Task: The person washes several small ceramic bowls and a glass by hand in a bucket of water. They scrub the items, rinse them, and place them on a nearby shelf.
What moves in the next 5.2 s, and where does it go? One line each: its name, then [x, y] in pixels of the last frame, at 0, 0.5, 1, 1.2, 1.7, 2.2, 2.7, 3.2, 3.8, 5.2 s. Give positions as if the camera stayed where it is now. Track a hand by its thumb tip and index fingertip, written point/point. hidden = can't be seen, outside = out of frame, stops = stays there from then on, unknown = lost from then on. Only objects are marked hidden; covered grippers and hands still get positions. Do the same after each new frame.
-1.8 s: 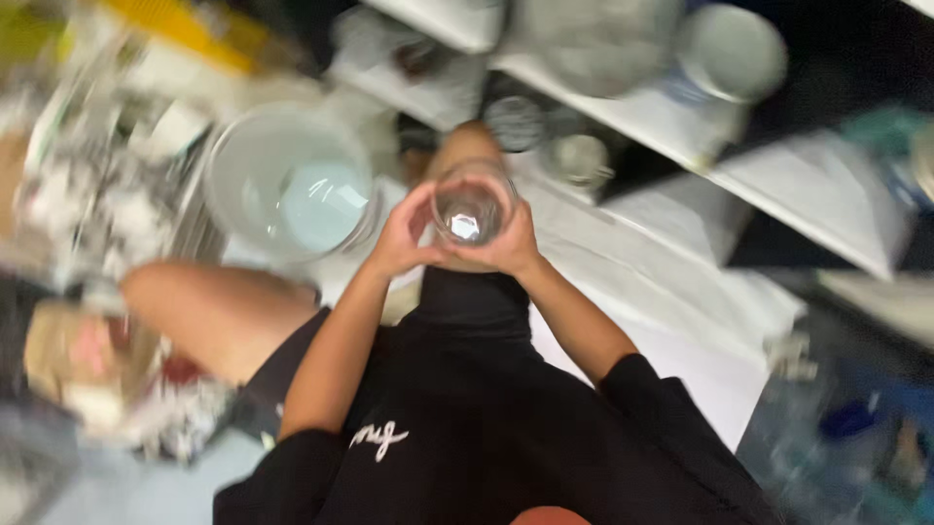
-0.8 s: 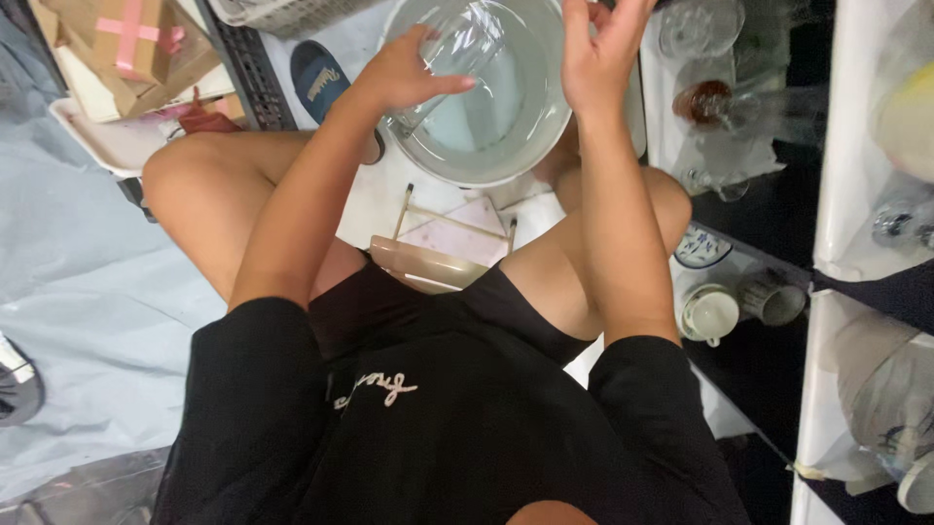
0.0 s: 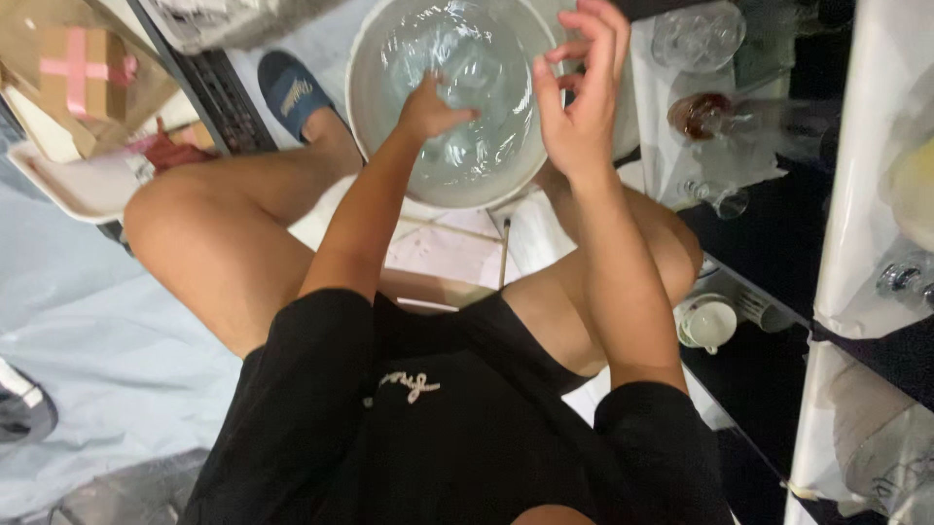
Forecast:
tall clear drinking glass: [464, 76] [464, 85] [474, 101] [483, 107] [452, 120] [441, 106] [437, 121] [441, 125] [431, 129] [423, 137]
left hand: [477, 119]/[442, 84] [478, 131]/[440, 83] [484, 147]/[450, 82] [486, 153]/[455, 83] [444, 173]/[423, 88] [433, 157]/[412, 72] [419, 156]/[412, 89] [418, 159]/[418, 98] [413, 163]/[411, 101] [409, 168]/[409, 108]
right hand: [541, 64]/[564, 28] [543, 66]/[569, 26] [545, 65]/[562, 25] [528, 80]/[519, 64] [487, 98]/[473, 86] [512, 79]/[477, 64] [509, 74]/[480, 63] [506, 85]/[479, 77] [441, 117]/[443, 105] [427, 161]/[408, 164]

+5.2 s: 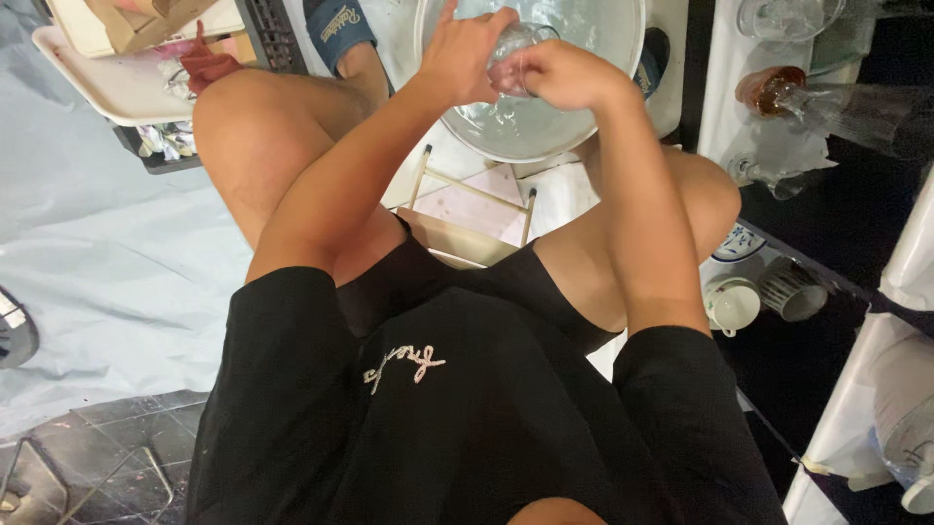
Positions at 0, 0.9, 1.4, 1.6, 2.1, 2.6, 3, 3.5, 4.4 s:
tall clear drinking glass: [521, 55] [515, 40] [488, 94] [490, 93] [524, 69] [548, 41] [535, 40] [523, 36] [524, 59]
left hand: [492, 91]/[510, 22] [514, 78]/[494, 16] [539, 51]/[509, 41] [545, 40]/[521, 52] [542, 21]/outside [505, 48]/[494, 4] [503, 45]/[495, 6] [509, 37]/[500, 2] [534, 99]/[511, 89]
right hand: [525, 79]/[502, 82] [576, 68]/[570, 40] [571, 70]/[567, 47] [567, 56]/[561, 59] [517, 70]/[541, 10] [528, 40]/[555, 34] [515, 49]/[551, 45] [512, 79]/[549, 27] [518, 89]/[534, 23]

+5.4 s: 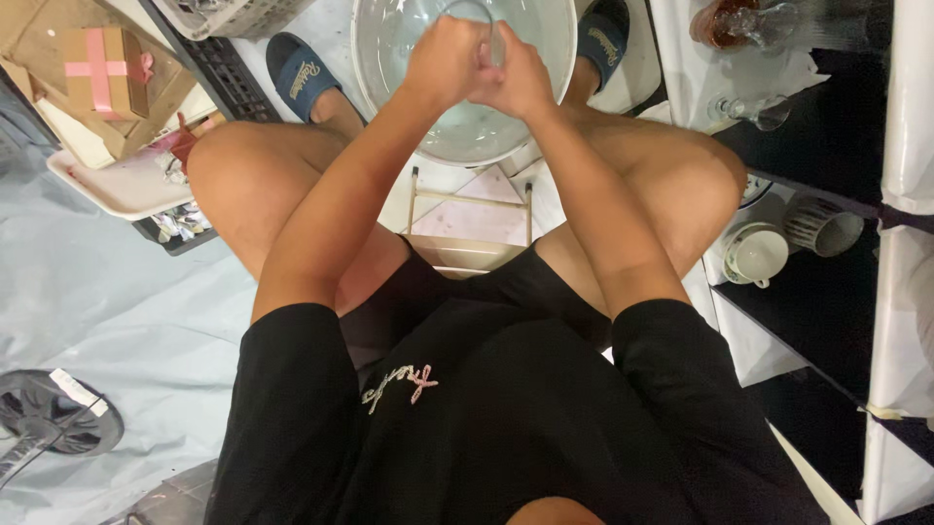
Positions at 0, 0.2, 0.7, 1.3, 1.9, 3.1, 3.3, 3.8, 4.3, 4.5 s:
tall clear drinking glass: [474, 35] [477, 37] [477, 53] [502, 85] [475, 62] [480, 68] [462, 57] [469, 37] [478, 74] [478, 77]
left hand: [495, 79]/[479, 64] [491, 51]/[459, 39] [430, 36]/[422, 20] [444, 78]/[421, 59] [443, 83]/[425, 59] [494, 102]/[470, 92] [504, 83]/[496, 52] [504, 81]/[475, 71] [457, 13]/[451, 7] [436, 17]/[437, 8]
right hand: [471, 93]/[495, 26] [474, 91]/[497, 27] [465, 81]/[498, 41] [464, 65]/[497, 84] [459, 96]/[496, 58] [477, 100]/[475, 43] [471, 86]/[478, 26] [475, 94]/[482, 29] [469, 105]/[491, 46] [471, 98]/[493, 61]

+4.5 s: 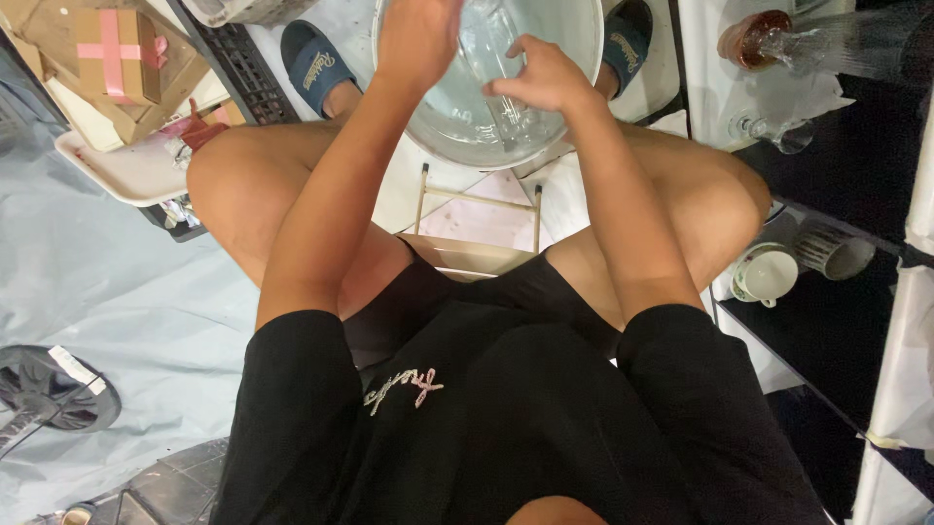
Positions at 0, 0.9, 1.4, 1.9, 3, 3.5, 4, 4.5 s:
tall clear drinking glass: [496, 70] [495, 59] [486, 42] [477, 65] [487, 47] [496, 56] [502, 63] [541, 93]
left hand: [457, 5]/outside [457, 58]/[440, 39] [454, 24]/[448, 9] [509, 120]/[503, 59] [519, 72]/[507, 55] [501, 107]/[478, 80] outside/[455, 3] outside
right hand: [489, 92]/[513, 53] [479, 78]/[516, 48] [487, 94]/[502, 38] [492, 95]/[483, 25] [493, 87]/[496, 22] [494, 98]/[500, 25] [495, 84]/[521, 30] [525, 46]/[505, 73]

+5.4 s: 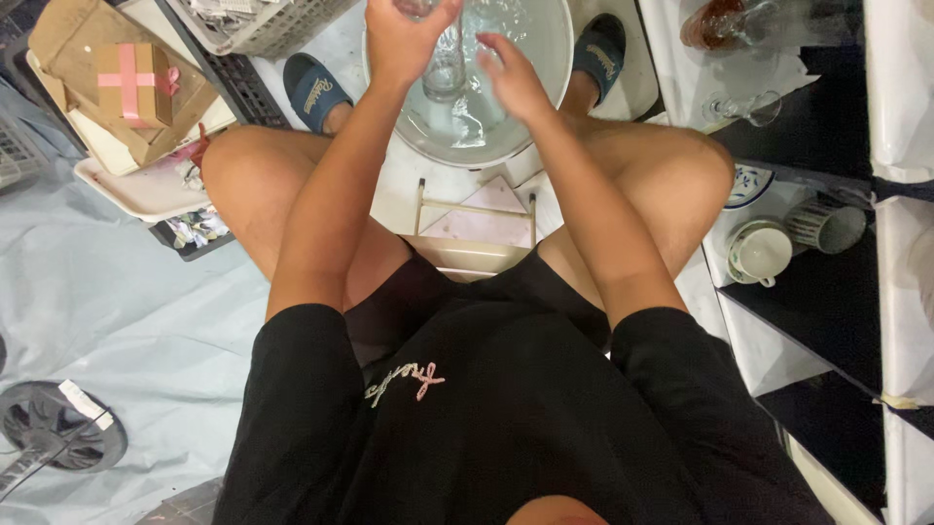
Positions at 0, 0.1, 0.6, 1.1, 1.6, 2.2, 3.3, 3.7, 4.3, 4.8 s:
tall clear drinking glass: [438, 47] [438, 49] [445, 57] [447, 82] [508, 56] [495, 30] [499, 20] [461, 10] [427, 1] [683, 268]
left hand: [452, 1]/outside [459, 5]/[425, 0] [447, 3]/[435, 9] outside/[454, 40] outside/[432, 6] outside [456, 63]/outside [444, 23]/outside [473, 51]/outside [652, 309]/[767, 195]
right hand: [478, 61]/[483, 38] [480, 54]/[480, 32] [495, 32]/[487, 17] [459, 129]/[451, 52] [467, 68]/[496, 7] [460, 52]/outside outside [504, 13]/[469, 31] [439, 82]/outside [589, 282]/[720, 230]

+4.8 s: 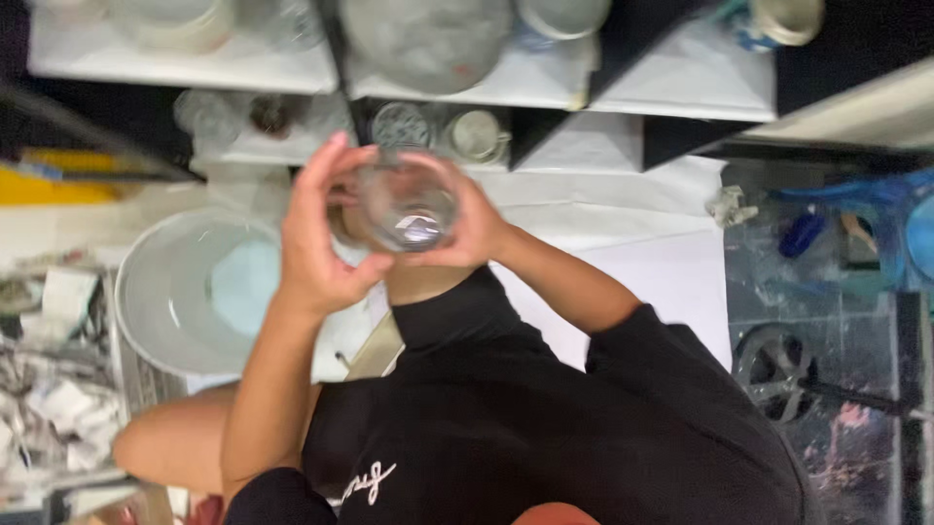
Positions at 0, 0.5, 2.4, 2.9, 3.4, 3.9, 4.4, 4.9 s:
tall clear drinking glass: [404, 201] [668, 137] hidden hidden hidden hidden hidden hidden
left hand: [397, 248]/[329, 141] [533, 255]/[542, 199] stops
right hand: [410, 263]/[407, 154] [601, 183]/[684, 122] unknown

